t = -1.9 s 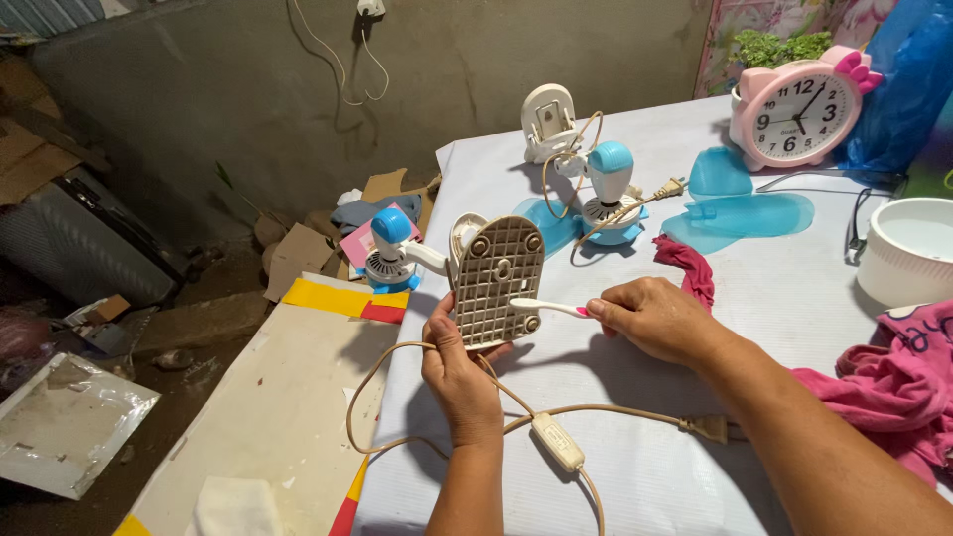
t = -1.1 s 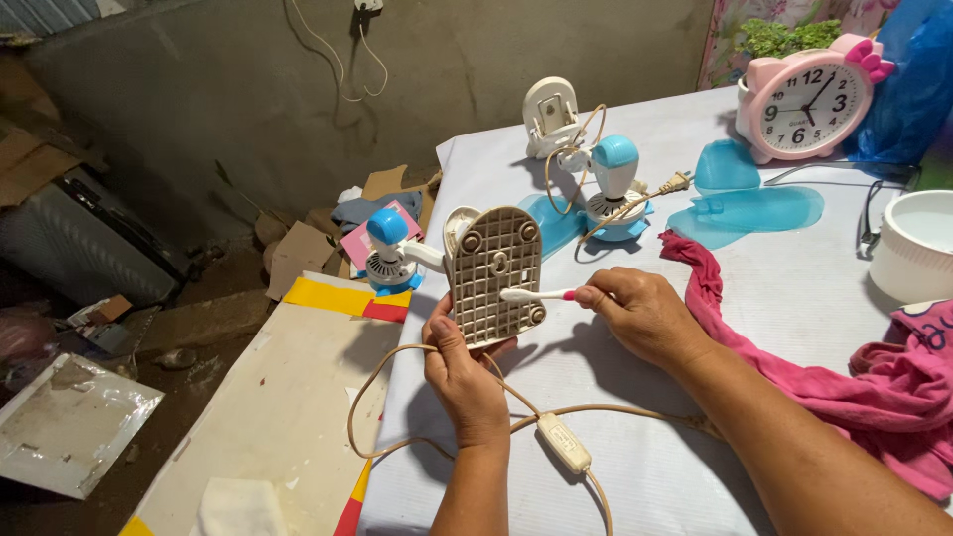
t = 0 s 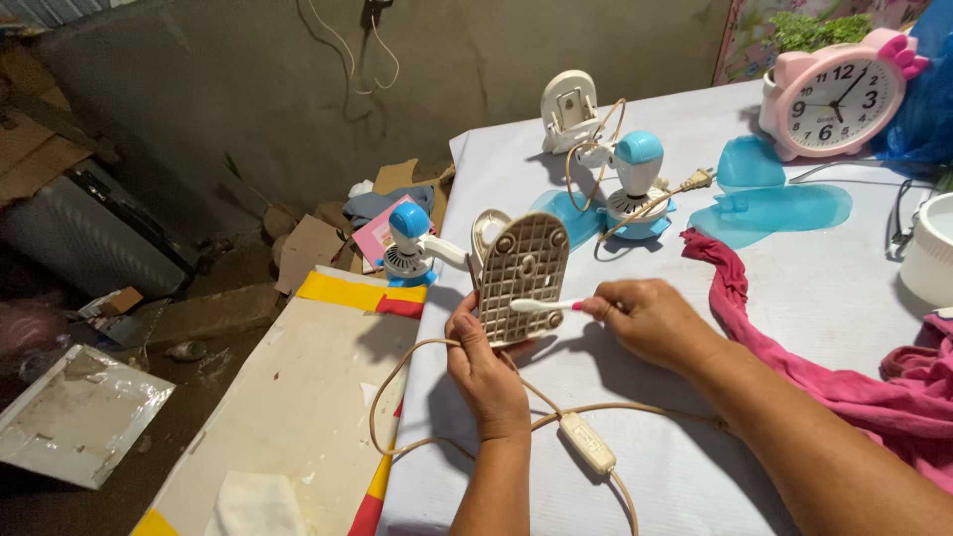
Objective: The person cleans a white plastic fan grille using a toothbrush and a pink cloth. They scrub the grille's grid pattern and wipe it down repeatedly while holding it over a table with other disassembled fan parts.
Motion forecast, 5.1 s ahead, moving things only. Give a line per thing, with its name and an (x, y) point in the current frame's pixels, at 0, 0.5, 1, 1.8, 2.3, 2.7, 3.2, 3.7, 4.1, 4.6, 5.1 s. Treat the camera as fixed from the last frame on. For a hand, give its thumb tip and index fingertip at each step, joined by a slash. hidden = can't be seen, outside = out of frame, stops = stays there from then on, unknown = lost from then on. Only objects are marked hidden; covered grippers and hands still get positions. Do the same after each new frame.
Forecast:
pink and white toothbrush: (578, 305) (586, 315) (576, 301) (583, 346) (565, 319) (573, 337) (562, 324) (563, 315) (564, 317) (573, 278) (567, 308)
left hand: (454, 316)/(481, 289) (453, 316)/(477, 292) (460, 316)/(484, 288) (462, 313)/(484, 288) (466, 315)/(488, 290) (460, 310)/(484, 286) (470, 313)/(489, 289) stops
right hand: (586, 304)/(596, 315) (597, 313)/(603, 328) (585, 304)/(592, 306) (590, 339)/(606, 349) (574, 318)/(591, 338) (584, 334)/(599, 346) (570, 325)/(593, 347) (575, 315)/(588, 330) (572, 314)/(582, 330) (588, 285)/(589, 305) (580, 308)/(592, 331)

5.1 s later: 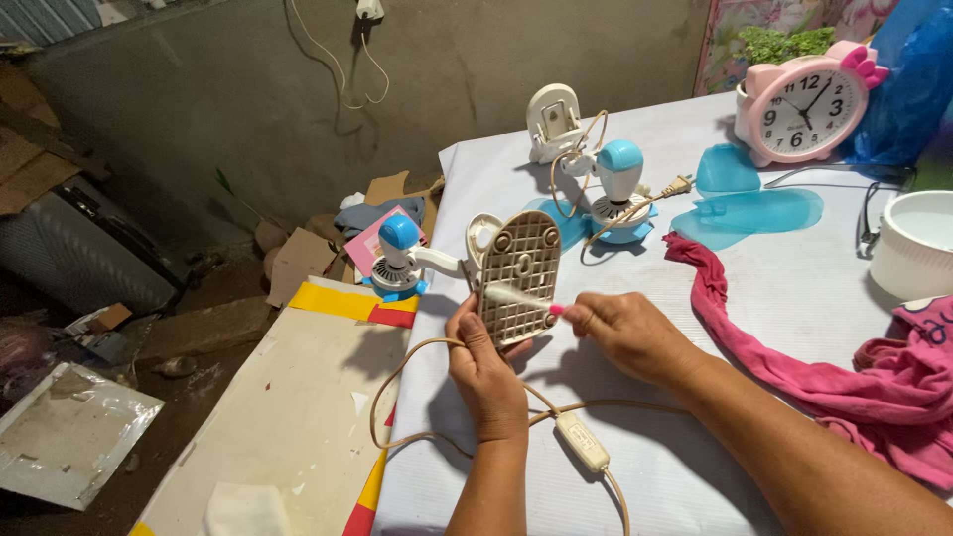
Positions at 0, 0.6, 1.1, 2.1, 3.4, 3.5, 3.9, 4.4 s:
pink and white toothbrush: (555, 310) (563, 301) (567, 282) (561, 295) (576, 301) (574, 303) (585, 303) (577, 297)
right hand: (568, 309)/(580, 332) (575, 304)/(581, 322) (583, 286)/(592, 294) (566, 300)/(590, 298) (581, 307)/(592, 317) (580, 308)/(588, 320) (592, 307)/(605, 330) (582, 300)/(598, 328)

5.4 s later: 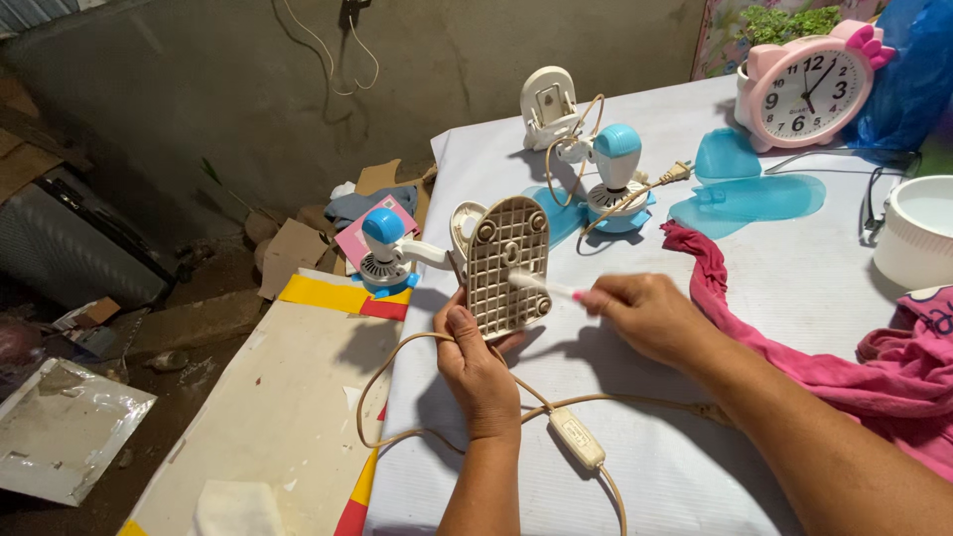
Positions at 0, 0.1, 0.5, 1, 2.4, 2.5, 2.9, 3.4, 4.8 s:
white and blue clip fan with grille base: (505, 268) (504, 271) (499, 271) (499, 273) (502, 262) (511, 263) (510, 245) (518, 242) (519, 261)
pink and white toothbrush: (576, 295) (574, 304) (582, 321) (593, 270) (603, 285) stops
pink cloth: (870, 383) (870, 383) (870, 383) (870, 383) (932, 374) (905, 370) (837, 329) (834, 329) (825, 343)
left hand: (452, 311)/(472, 286) (450, 312)/(471, 287) (464, 311)/(465, 292) (454, 314)/(463, 293) (478, 303)/(462, 270) (487, 302)/(473, 267) (494, 299)/(476, 263) (497, 300)/(484, 264) (490, 307)/(485, 270)
right hand: (583, 297)/(593, 318) (577, 305)/(593, 330) (581, 321)/(596, 332) (595, 271)/(605, 258) (630, 241)/(633, 235) (590, 242)/(589, 241) (512, 291)/(504, 282) (509, 278)/(509, 287) (526, 308)/(525, 302)

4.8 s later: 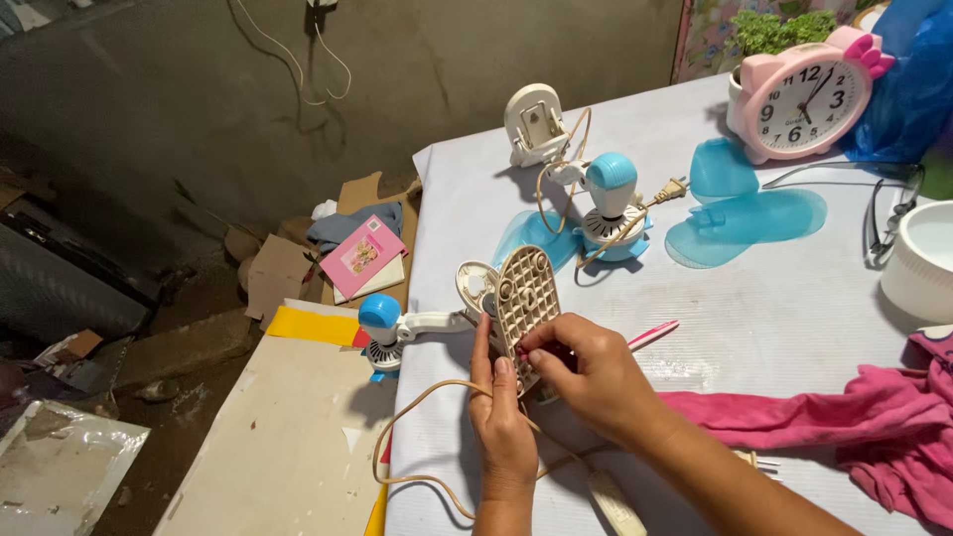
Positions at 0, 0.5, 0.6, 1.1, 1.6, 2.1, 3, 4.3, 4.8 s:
pink cloth: (867, 414) (846, 407) (846, 404) (854, 408) (877, 415) (869, 413) (869, 409) (833, 402) (846, 394)
right hand: (535, 356)/(532, 348) (523, 352)/(531, 352) (518, 356)/(524, 344) (524, 355)/(531, 353) (565, 368)/(559, 362) (534, 384)/(534, 370) (527, 386)/(521, 373) (532, 366)/(531, 358) (542, 374)/(543, 356)

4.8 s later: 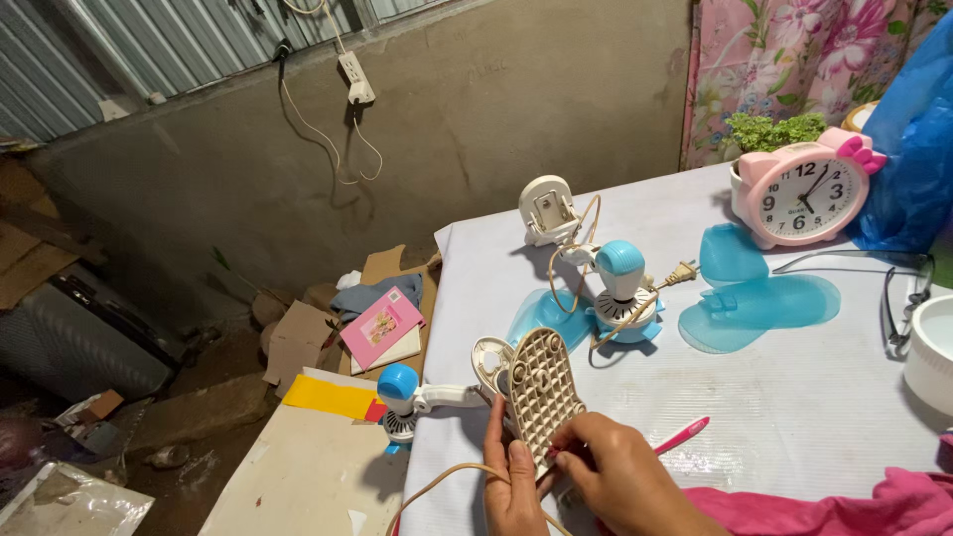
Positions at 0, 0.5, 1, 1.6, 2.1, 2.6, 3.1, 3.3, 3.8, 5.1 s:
pink cloth: (879, 511) (875, 505) (887, 515) (904, 532) outside (907, 531) (908, 535) (915, 535) stops
right hand: (559, 460)/(560, 441) (553, 452)/(559, 439) (551, 460)/(553, 444) (552, 470)/(556, 466) (568, 446)/(558, 439) (556, 447)/(562, 438) (553, 450)/(561, 450) stops

